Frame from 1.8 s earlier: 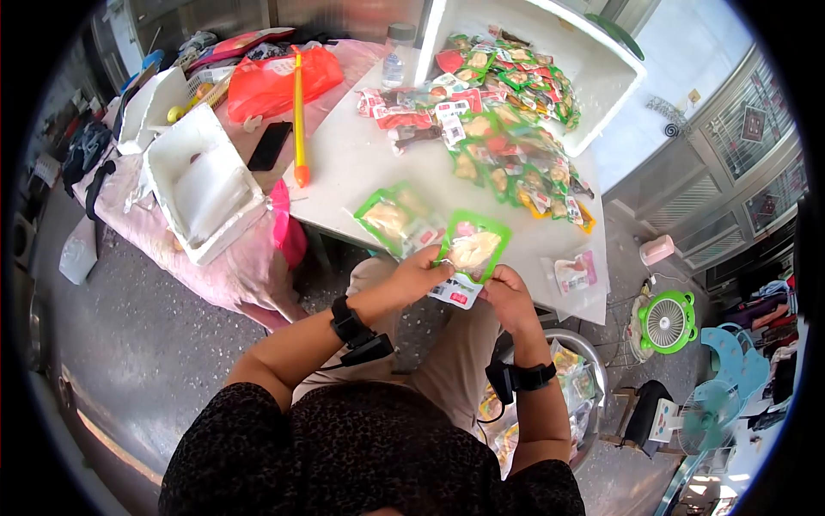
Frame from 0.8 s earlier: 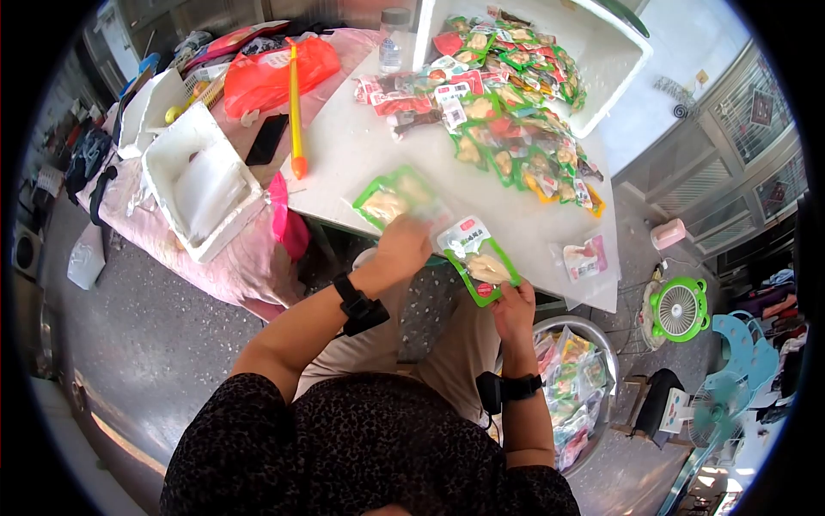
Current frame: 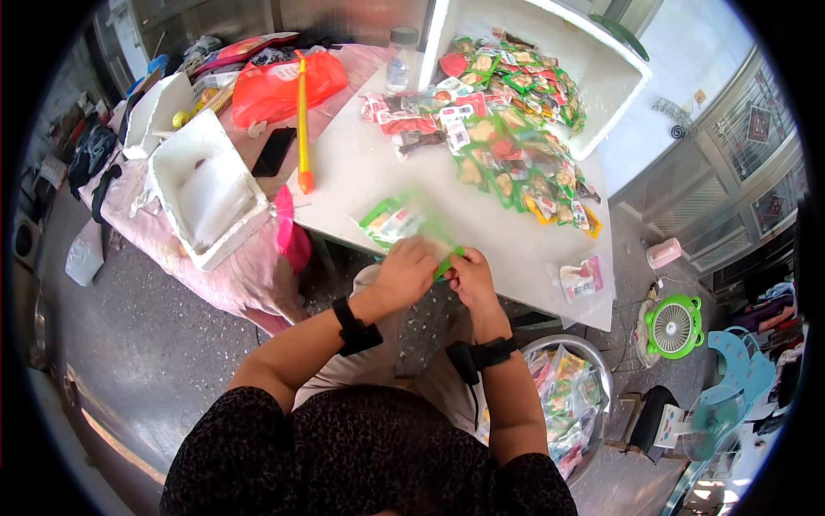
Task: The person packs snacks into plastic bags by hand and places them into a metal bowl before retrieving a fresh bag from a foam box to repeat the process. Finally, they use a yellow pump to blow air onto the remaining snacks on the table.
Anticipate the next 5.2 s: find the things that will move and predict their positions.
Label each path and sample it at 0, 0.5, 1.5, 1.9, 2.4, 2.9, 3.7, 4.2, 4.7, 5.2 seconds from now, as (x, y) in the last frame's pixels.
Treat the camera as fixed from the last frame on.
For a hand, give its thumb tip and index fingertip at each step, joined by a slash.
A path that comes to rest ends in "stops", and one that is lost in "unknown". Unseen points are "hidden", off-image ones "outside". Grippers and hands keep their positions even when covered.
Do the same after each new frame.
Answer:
clear plastic bag with green snacks: (407, 230) (408, 230) (442, 221) (457, 272) (469, 335) (575, 403) (524, 474) hidden hidden hidden
green snack packet with pale filling: (418, 237) (409, 223) (433, 257) (447, 278) (459, 338) (566, 406) (521, 475) hidden hidden hidden
left hand: (431, 270)/(430, 263) (423, 283)/(429, 269) (409, 194)/(413, 189) (428, 229)/(435, 230) (448, 303)/(458, 301) (383, 311)/(391, 304) (383, 309)/(391, 303) (351, 287)/(355, 273) (214, 210)/(210, 202) (205, 199)/(201, 197)
right hand: (451, 256)/(451, 253) (452, 257)/(453, 252) (490, 225)/(492, 221) (526, 272)/(525, 266) (492, 338)/(493, 333) (582, 418)/(582, 420) (524, 482)/(525, 483) (540, 373)/(541, 369) (479, 340)/(485, 332) (480, 339)/(483, 332)

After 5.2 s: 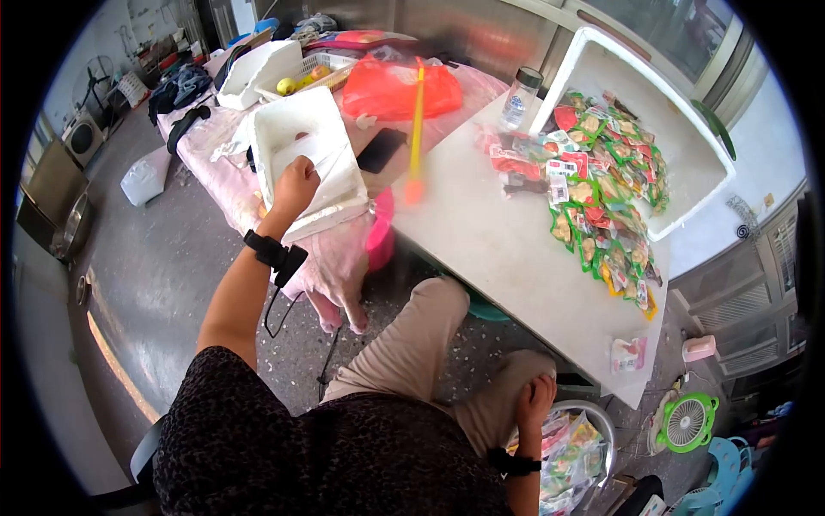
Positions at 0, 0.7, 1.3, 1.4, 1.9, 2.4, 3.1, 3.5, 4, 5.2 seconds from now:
clear zip bag: (318, 165) (498, 250) (505, 250) (503, 251) (504, 250) (507, 257) (504, 259) (504, 265) (505, 259) (495, 243)
small green snack packet: hidden hidden hidden (621, 261) (617, 270) (569, 316) (554, 312) (527, 300) (524, 274) (514, 251)
left hand: (311, 173)/(308, 170) (508, 285)/(506, 280) (508, 287)/(504, 286) (508, 288)/(504, 286) (509, 292)/(503, 289) (516, 296)/(513, 291) (527, 303)/(527, 301) (523, 308)/(525, 305) (524, 306)/(525, 302) (513, 290)/(513, 286)
right hand: (529, 386)/(534, 380) (531, 286)/(538, 281) (570, 279)/(579, 272) (600, 274)/(614, 266) (613, 271)/(617, 271) (588, 325)/(587, 312) (567, 314)/(565, 305) (541, 305)/(537, 299) (534, 291)/(530, 291) (582, 243)/(587, 241)

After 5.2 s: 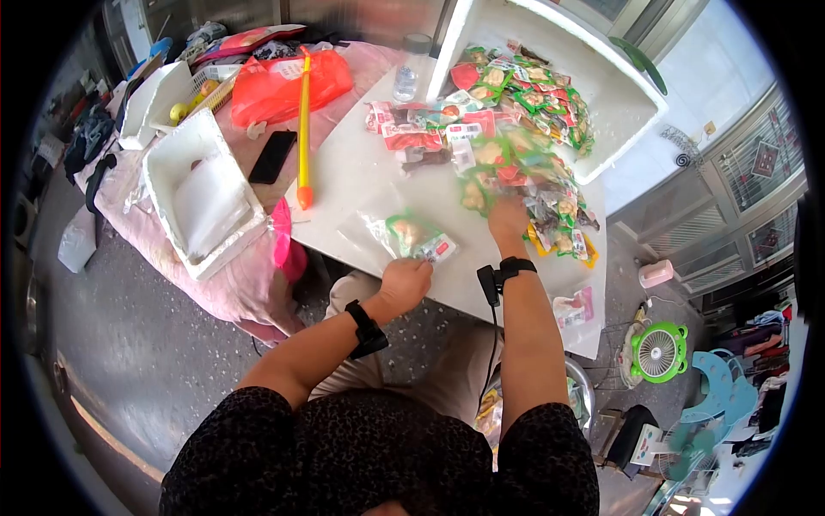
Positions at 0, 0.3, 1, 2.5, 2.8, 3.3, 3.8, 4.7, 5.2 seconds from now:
clear zip bag: (397, 232) (399, 234) (398, 241) (392, 244) (387, 247) (382, 247) (414, 265) (538, 402) (553, 452)
small green snack packet: (418, 237) (418, 239) (419, 243) (401, 239) (398, 240) (384, 240) (365, 241) (534, 408) hidden
small green snack packet: (507, 191) (506, 211) (468, 275) (393, 254) (384, 251) (371, 242) (428, 304) (528, 411) hidden
left hand: (426, 276)/(425, 273) (425, 276)/(423, 274) (433, 277)/(431, 274) (414, 291)/(418, 285) (407, 293)/(413, 287) (393, 299)/(396, 285) (384, 267)/(392, 257) (387, 317)/(391, 309) (367, 319)/(372, 313)
right hand: (498, 208)/(504, 203) (516, 220)/(512, 215) (465, 292)/(470, 275) (423, 274)/(421, 273) (416, 274)/(409, 276) (400, 277)/(394, 276) (459, 281)/(471, 265) (560, 412)/(560, 411) (568, 465)/(569, 467)

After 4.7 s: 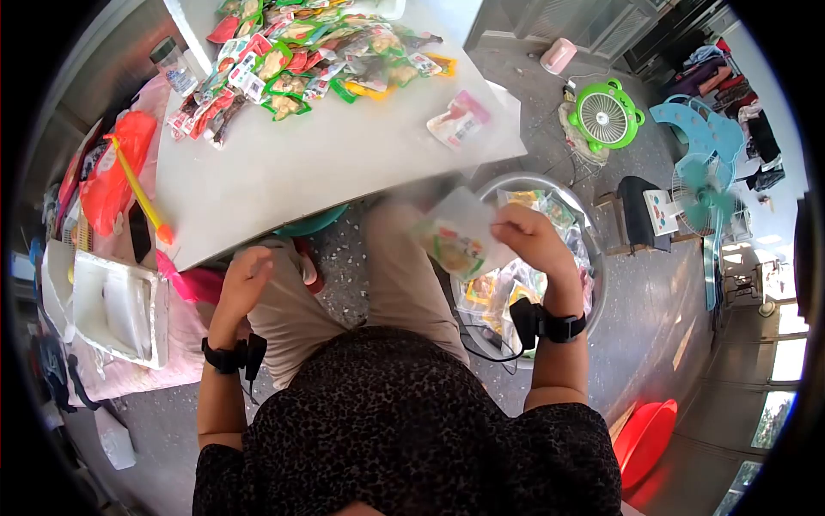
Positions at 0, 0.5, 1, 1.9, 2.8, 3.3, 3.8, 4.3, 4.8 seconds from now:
clear zip bag: (460, 236) (563, 271) hidden hidden hidden hidden hidden hidden hidden
clear zip bag: hidden hidden hidden (112, 329) (145, 255) (185, 201) (197, 189) (196, 193) (202, 206)
clear packet of brown meat: hidden hidden hidden hidden hidden hidden hidden (314, 64) (271, 178)
left hand: (268, 267)/(268, 257) (267, 281)/(267, 273) (260, 282)/(258, 273) (132, 328)/(131, 329) (225, 229)/(219, 236) (242, 197)/(240, 203) (262, 205)/(259, 194) (262, 205)/(261, 200) (275, 190)/(273, 191)
right hand: (496, 230)/(496, 229) (587, 275)/(590, 276) (508, 269)/(509, 264) (377, 243)/(377, 233) (316, 217)/(319, 201) (277, 179)/(278, 181) (357, 83)/(363, 74) (384, 68)/(381, 67) (386, 151)/(381, 151)

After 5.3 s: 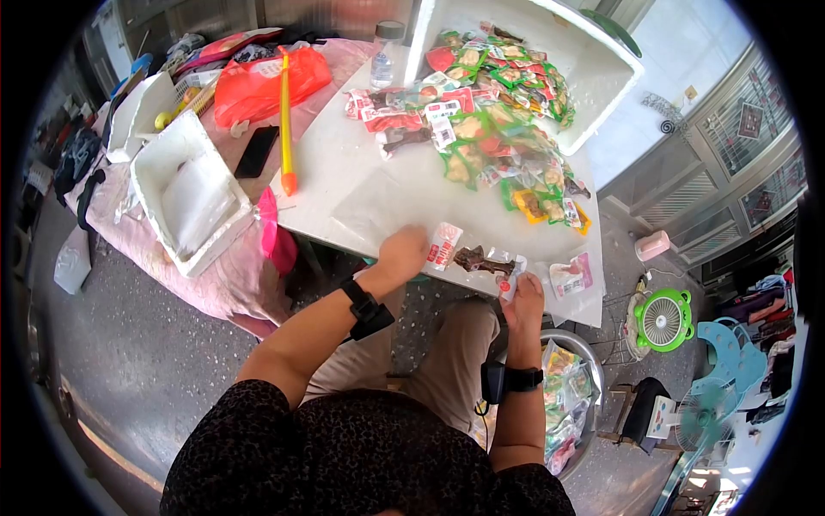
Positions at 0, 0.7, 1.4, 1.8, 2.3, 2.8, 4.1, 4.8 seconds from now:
clear zip bag: (387, 215) (400, 221) (399, 207) (409, 204) (409, 204) (409, 204) (398, 229) (394, 228)
clear packet of brown meat: (477, 259) (457, 250) (407, 201) (412, 196) (412, 196) (412, 196) (408, 223) (406, 223)
clear packet of brown meat: (406, 138) (406, 138) (406, 138) (406, 138) (410, 132) (432, 184) (445, 289) (392, 234)
left hand: (424, 241)/(420, 241) (438, 255)/(435, 255) (423, 247)/(423, 245) (414, 185)/(410, 172) (394, 141)/(397, 135) (426, 222)/(429, 214) (421, 266)/(418, 263) (421, 272)/(419, 270)
right hand: (520, 275)/(517, 270) (491, 261)/(489, 259) (436, 238)/(435, 236) (473, 242)/(478, 232) (476, 241)/(479, 231) (465, 250)/(465, 244) (475, 301)/(474, 297) (436, 263)/(437, 255)

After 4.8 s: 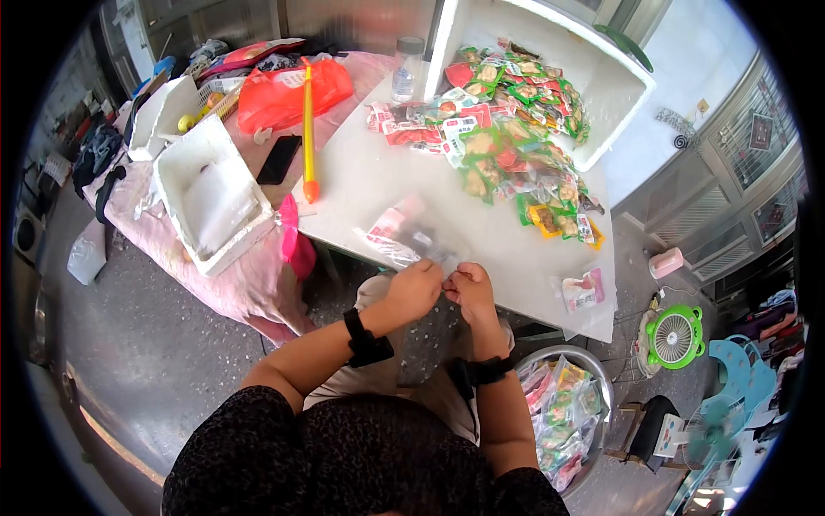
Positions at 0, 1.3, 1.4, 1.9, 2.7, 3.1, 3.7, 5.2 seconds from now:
clear zip bag: (412, 237) (404, 226) (404, 226) (399, 238) (401, 238) (403, 236) (406, 249) (497, 304)
clear packet of brown meat: (424, 233) (424, 222) (422, 223) (418, 234) (420, 234) (422, 232) (422, 240) (505, 280)
clear packet of brown meat: (410, 244) (394, 230) (394, 230) (399, 241) (397, 240) (395, 239) (399, 250) (481, 297)
clear packet of brown meat: hidden (519, 187) (517, 200) (464, 272) (479, 332) (482, 302) (446, 279) (507, 305)
left hand: (437, 282)/(435, 280) (425, 280)/(426, 275) (428, 281)/(428, 274) (459, 295)/(465, 281) (449, 297)/(448, 274) (425, 274)/(425, 270) (437, 296)/(440, 288) (476, 367)/(489, 357)
right hand: (452, 274)/(452, 266) (526, 204)/(532, 200) (531, 224)/(537, 221) (460, 342)/(465, 333) (518, 347)/(514, 336) (512, 321)/(509, 312) (469, 290)/(464, 283) (511, 322)/(504, 315)

